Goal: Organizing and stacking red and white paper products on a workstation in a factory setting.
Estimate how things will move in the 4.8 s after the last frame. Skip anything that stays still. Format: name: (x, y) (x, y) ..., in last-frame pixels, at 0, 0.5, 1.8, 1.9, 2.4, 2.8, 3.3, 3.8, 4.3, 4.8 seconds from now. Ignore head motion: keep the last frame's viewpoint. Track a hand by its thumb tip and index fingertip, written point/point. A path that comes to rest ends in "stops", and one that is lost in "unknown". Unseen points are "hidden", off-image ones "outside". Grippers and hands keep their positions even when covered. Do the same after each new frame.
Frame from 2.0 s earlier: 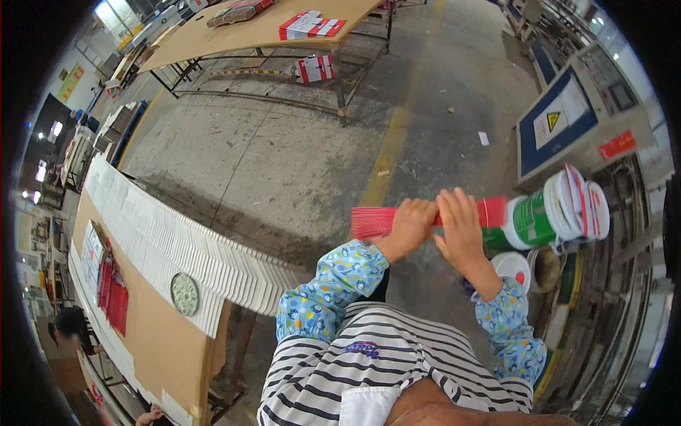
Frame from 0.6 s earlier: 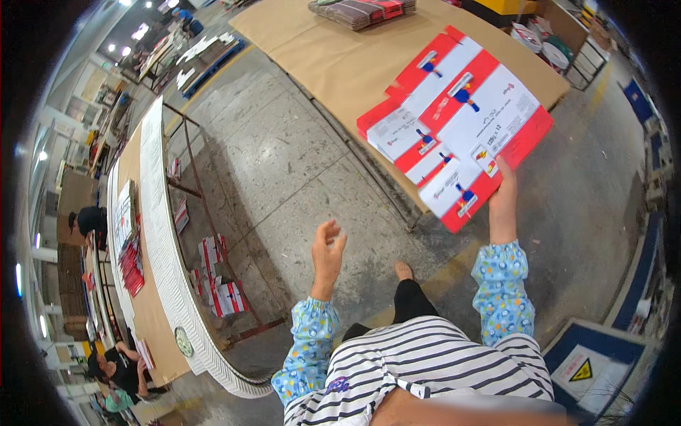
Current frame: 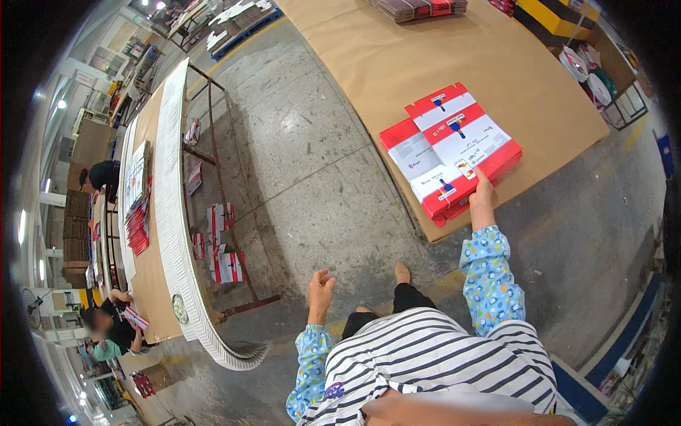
banded bundle of red and white flat cartons: (460, 147) (453, 164) (469, 203) stops
stack of red and white flat cartons: (138, 239) (138, 239) (138, 239) (138, 239) (138, 239) (138, 239) (138, 239) (138, 239) (138, 239) (151, 274)
left hand: (334, 279)/(326, 270) (349, 293)/(341, 288) outside (291, 412)/(286, 411) (317, 404)/(318, 403) (284, 379)/(284, 379) (244, 329)/(246, 327) (227, 316)/(237, 310) (206, 303)/(222, 299) (186, 254)/(206, 251)
right hand: (476, 167)/(477, 166) (483, 166)/(484, 183) (393, 279)/(398, 276) (385, 292)/(390, 288) (335, 337)/(339, 335) (302, 340)/(305, 337) (279, 319)/(283, 316) (239, 239)/(247, 236) (243, 248)/(250, 251) (225, 223)/(239, 218)

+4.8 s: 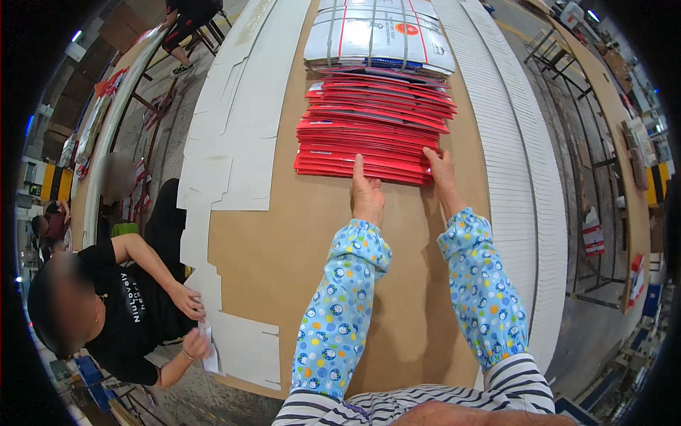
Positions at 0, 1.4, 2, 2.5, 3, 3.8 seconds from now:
stack of red and white flat cartons: (365, 160) (364, 172) (370, 179) (374, 229) (378, 270) (411, 271)
left hand: (356, 156)/(363, 164) (365, 153)/(358, 165) (358, 219)/(333, 212) (364, 231)/(350, 222) (372, 273)/(362, 245) (411, 268)/(389, 245)
right hand: (427, 149)/(431, 151) (424, 138)/(429, 142) (376, 197)/(372, 177) (375, 241)/(377, 215) (401, 272)/(403, 228) (420, 260)/(417, 246)

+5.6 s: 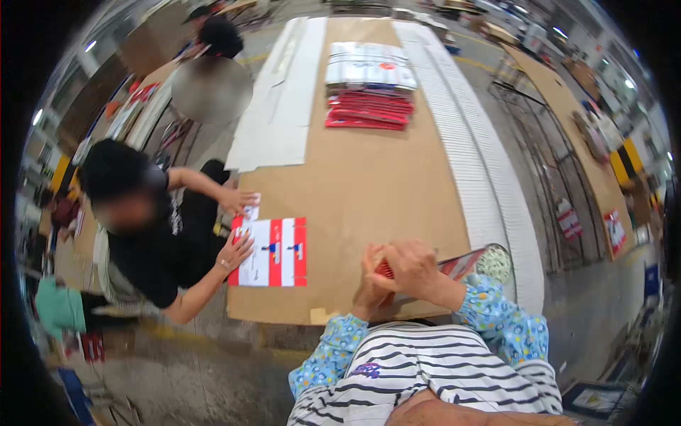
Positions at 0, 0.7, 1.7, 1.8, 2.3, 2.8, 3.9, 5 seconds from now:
stack of red and white flat cartons: (415, 272) (421, 264) (408, 276) (409, 278) (408, 279) (408, 279) (392, 272) (392, 306)
left hand: (404, 271)/(397, 262) (389, 288)/(385, 276) (394, 286)/(388, 272) (395, 286)/(389, 273) (394, 287)/(389, 274) (397, 287)/(391, 275) (364, 273)/(356, 265) (347, 306)/(343, 305)
right hand: (375, 269)/(394, 258) (368, 290)/(384, 278) (422, 299)/(415, 288) (423, 301)/(416, 291) (420, 304)/(416, 295) (413, 298)/(407, 284) (413, 197)/(413, 189) (404, 112)/(403, 111)

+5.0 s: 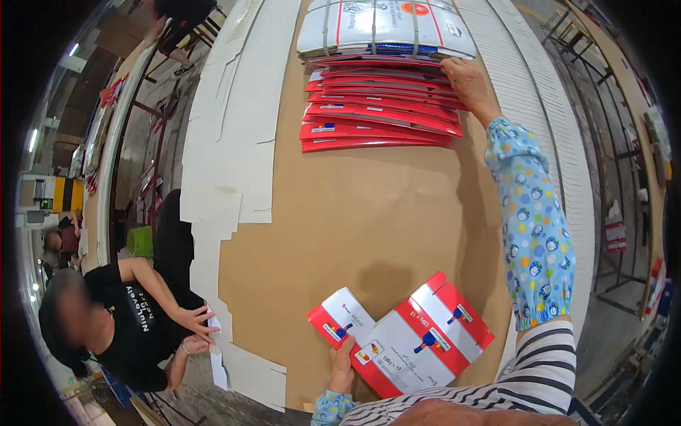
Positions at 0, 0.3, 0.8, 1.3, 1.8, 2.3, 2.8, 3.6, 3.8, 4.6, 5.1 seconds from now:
stack of red and white flat cartons: (404, 339) (413, 336) (410, 312) (403, 301) (404, 300) (407, 331) (421, 345) (419, 352) (415, 355) (430, 307) (411, 290)
single red and white flat carton: (383, 67) (398, 86) (414, 322) (409, 297) (407, 299) hidden hidden hidden hidden hidden hidden
left hand: (351, 338)/(348, 330) (364, 330)/(365, 321) (374, 294)/(373, 287) (358, 280)/(360, 276) (368, 283)/(363, 277) (388, 340)/(378, 318) (408, 350)/(385, 340) (408, 345)/(400, 328) (406, 345)/(399, 336) (362, 307)/(355, 287) (361, 313)/(367, 300)
right hand: (444, 68)/(443, 66) (490, 106)/(493, 103) (475, 349)/(466, 339) (421, 342)/(402, 326) (420, 342)/(406, 320) (402, 347)/(428, 292) (414, 359)/(437, 322) (367, 393)/(385, 366) (366, 388)/(393, 377) (416, 382)/(431, 357) (417, 345)/(411, 325)

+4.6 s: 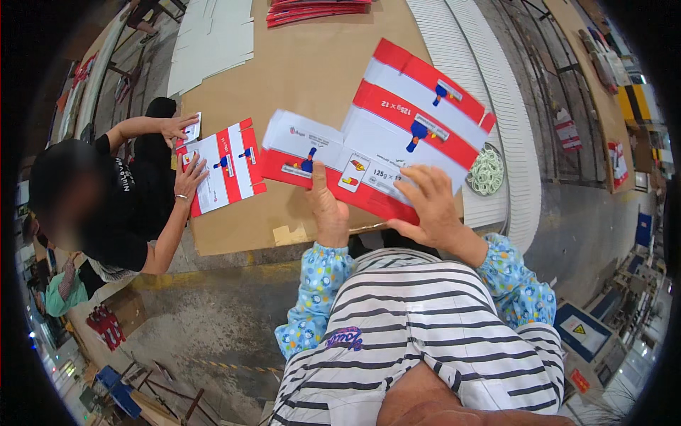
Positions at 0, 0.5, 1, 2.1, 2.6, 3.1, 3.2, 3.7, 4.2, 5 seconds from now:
stack of red and white flat cartons: (388, 144) (372, 173) (377, 180) (383, 200) (393, 189) (401, 181) (399, 182) (390, 189) (381, 192) (376, 191)
left hand: (324, 164)/(316, 153) (328, 200)/(331, 193) (328, 221)/(314, 222) (356, 231)/(331, 211) (360, 228)/(341, 206) (365, 215)/(352, 199) (362, 212)/(351, 198) (351, 218)/(341, 200) (344, 215)/(334, 201) (349, 202)/(331, 191)
right hand: (394, 228)/(402, 184) (390, 232)/(380, 207) (398, 233)/(387, 214) (404, 262)/(395, 236) (360, 213)/(353, 205) (367, 210)/(360, 201) (365, 209)/(359, 201) (400, 211)/(398, 197) (396, 217)/(397, 202) (393, 215)/(394, 201)

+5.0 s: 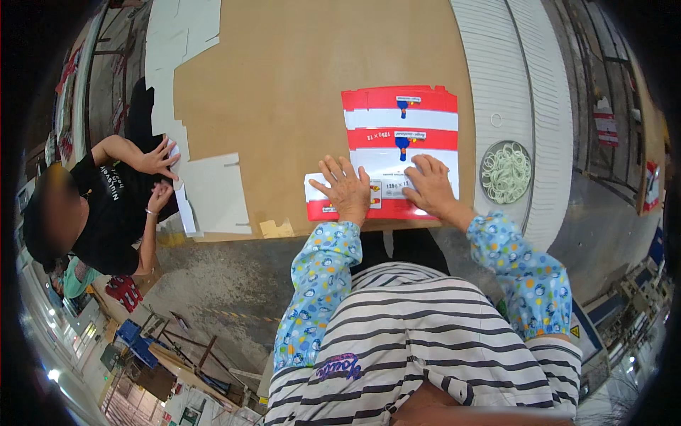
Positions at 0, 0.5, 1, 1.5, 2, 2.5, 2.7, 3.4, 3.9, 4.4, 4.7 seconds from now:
stack of red and white flat cartons: (392, 160) (394, 154) (401, 141) (400, 138) (379, 152) (375, 150) (383, 151) (401, 164) (380, 162) (376, 169) (367, 174)
left hand: (361, 170)/(341, 158) (359, 166)/(340, 156) (336, 176)/(306, 178) (341, 180)/(323, 177) (347, 186)/(297, 153) (363, 178)/(318, 144) (362, 175)/(330, 154) (390, 190)/(363, 168) (362, 193)/(340, 168) (346, 207)/(329, 191) (335, 211)/(326, 197)
right hand: (409, 188)/(411, 173) (411, 184)/(411, 170) (422, 167)/(421, 153) (425, 162)/(423, 147) (401, 160)/(419, 107) (369, 167)/(365, 118) (367, 166)/(365, 114) (390, 181)/(384, 141) (459, 124)/(466, 95) (485, 105)/(488, 105) (477, 101)/(482, 101)

